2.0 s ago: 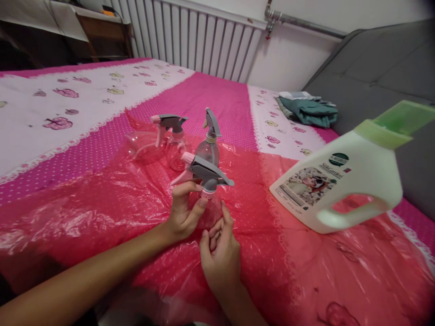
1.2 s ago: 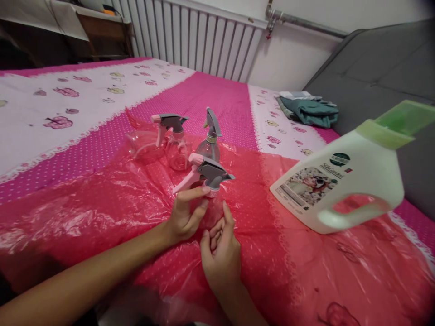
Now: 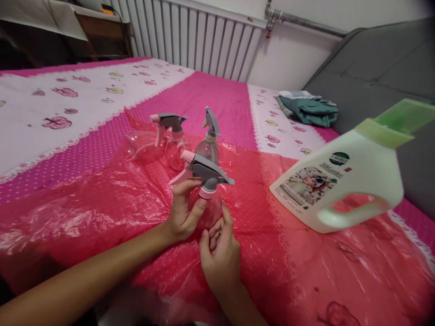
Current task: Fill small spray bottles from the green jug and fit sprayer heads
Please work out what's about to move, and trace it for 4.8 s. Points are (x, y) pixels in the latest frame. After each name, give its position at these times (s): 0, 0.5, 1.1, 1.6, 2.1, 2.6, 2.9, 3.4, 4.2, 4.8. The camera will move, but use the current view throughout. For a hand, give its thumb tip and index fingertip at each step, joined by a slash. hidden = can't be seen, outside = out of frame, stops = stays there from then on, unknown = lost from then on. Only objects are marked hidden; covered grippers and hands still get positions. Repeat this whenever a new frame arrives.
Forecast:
clear pink spray bottle: (211, 212) (211, 212) (211, 211) (211, 211) (212, 212) (210, 210) (206, 211) (202, 218) (206, 212) (204, 209)
grey and pink sprayer head: (207, 171) (206, 182) (212, 182) (213, 182) (216, 182) (218, 175) (218, 174) (200, 189) (218, 182) (213, 174)
left hand: (202, 201)/(196, 181) (203, 201)/(203, 182) (201, 199)/(195, 187) (209, 199)/(208, 182) (209, 199)/(203, 181) (214, 191)/(212, 178) (213, 189)/(213, 175) (199, 203)/(202, 191) (209, 208)/(207, 186) (206, 209)/(207, 181)
right hand: (208, 233)/(219, 203) (209, 233)/(221, 202) (210, 233)/(218, 203) (210, 233)/(219, 203) (210, 233)/(222, 202) (207, 232)/(219, 202) (207, 237)/(217, 202) (235, 216)/(232, 201) (196, 244)/(216, 195) (202, 231)/(212, 185)

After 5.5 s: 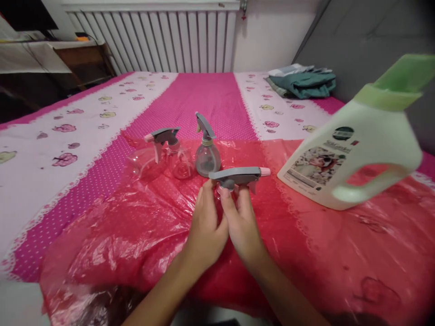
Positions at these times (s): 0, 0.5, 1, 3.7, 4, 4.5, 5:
clear pink spray bottle: (220, 205) (216, 198) hidden hidden (230, 219) (225, 206) (226, 208)
grey and pink sprayer head: (235, 177) (226, 171) (244, 186) (240, 186) (243, 178) (225, 176) (222, 176)
left hand: (228, 203)/(225, 182) (217, 191)/(222, 178) (226, 198)/(235, 182) (187, 214)/(201, 203) (224, 199)/(236, 186) (216, 192)/(225, 181) (216, 194)/(217, 183)
right hand: (220, 187)/(220, 176) (214, 187)/(209, 178) (228, 197)/(219, 180) (228, 197)/(223, 169) (228, 201)/(221, 183) (226, 207)/(224, 182) (224, 214)/(223, 182)

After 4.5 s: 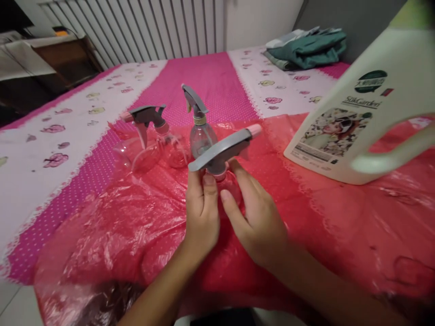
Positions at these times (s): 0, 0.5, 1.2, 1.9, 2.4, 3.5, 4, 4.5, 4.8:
clear pink spray bottle: (224, 188) (225, 190) (228, 193) (227, 191) (224, 192) (215, 189) (219, 190) (220, 193) (224, 195)
grey and pink sprayer head: (222, 152) (218, 153) (226, 157) (228, 155) (230, 156) (213, 143) (214, 140) (209, 150) (219, 161)
left hand: (210, 171)/(221, 159) (211, 174)/(213, 163) (223, 179)/(213, 167) (227, 176)/(209, 170) (231, 184)/(224, 168) (227, 177)/(213, 163) (239, 186)/(213, 157) (236, 187)/(215, 161) (236, 193)/(235, 178)
right hand: (225, 190)/(222, 161) (224, 197)/(220, 161) (226, 199)/(215, 162) (233, 195)/(225, 163) (228, 194)/(228, 163) (218, 211)/(216, 171) (218, 215)/(226, 167) (221, 209)/(227, 166) (222, 203)/(218, 171)

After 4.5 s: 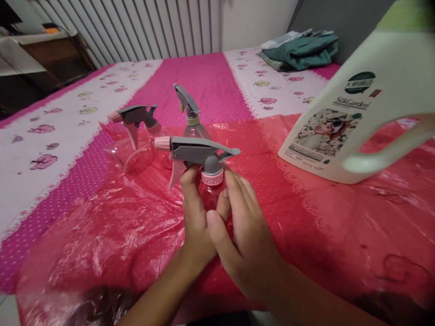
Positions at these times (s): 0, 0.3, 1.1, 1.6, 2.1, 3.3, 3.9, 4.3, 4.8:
grey and pink sprayer head: (200, 152) (211, 162) (220, 162) (223, 157) (223, 158) (238, 164) (239, 159) (247, 153) (246, 141)
left hand: (228, 189)/(207, 163) (228, 195)/(227, 180) unknown
right hand: (212, 212)/(219, 168) (213, 206)/(210, 173) (218, 219)/(233, 165) (222, 210)/(241, 150) (230, 194)/(230, 162) (234, 169)/(229, 150) (239, 184)/(243, 147) (228, 178)/(240, 153) (240, 175)/(242, 151)

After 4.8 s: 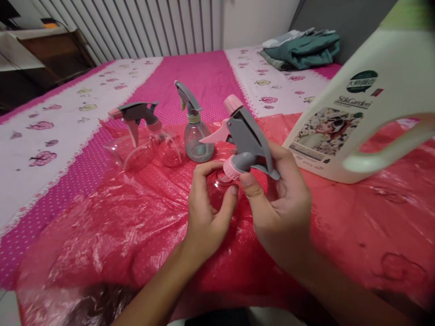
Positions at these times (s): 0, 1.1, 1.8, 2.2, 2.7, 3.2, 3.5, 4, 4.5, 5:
clear pink spray bottle: (219, 190) (217, 190) (221, 194) (222, 196) (224, 195) (226, 198) stops
grey and pink sprayer head: (247, 139) (237, 172) (222, 165) (220, 159) (221, 153) (230, 153) (221, 149) (223, 153) (247, 155) (227, 153)
left hand: (235, 185)/(226, 166) (243, 190)/(222, 160) unknown
right hand: (241, 173)/(243, 149) (233, 177)/(229, 129) (226, 178)/(226, 142) (225, 181)/(238, 153) (224, 174)/(219, 169) (217, 179)/(231, 176) (219, 175)/(220, 170) (227, 172)/(218, 174) (241, 174)/(227, 166) (230, 175)/(223, 171)

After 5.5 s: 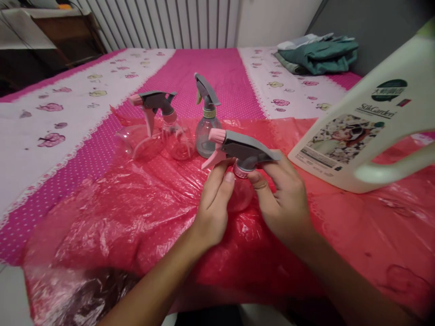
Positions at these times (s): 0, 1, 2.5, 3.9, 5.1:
grey and pink sprayer head: (243, 151) (245, 156) (261, 163) (261, 156) (261, 150)
left hand: (234, 170)/(244, 155) (255, 173)/(257, 157) (250, 171)/(243, 165) (250, 171)/(238, 167) (243, 168)/(253, 157)
right hand: (247, 169)/(236, 168) (268, 172)/(252, 136) (249, 174)/(243, 138) (252, 160)/(243, 167) (242, 163)/(253, 162)

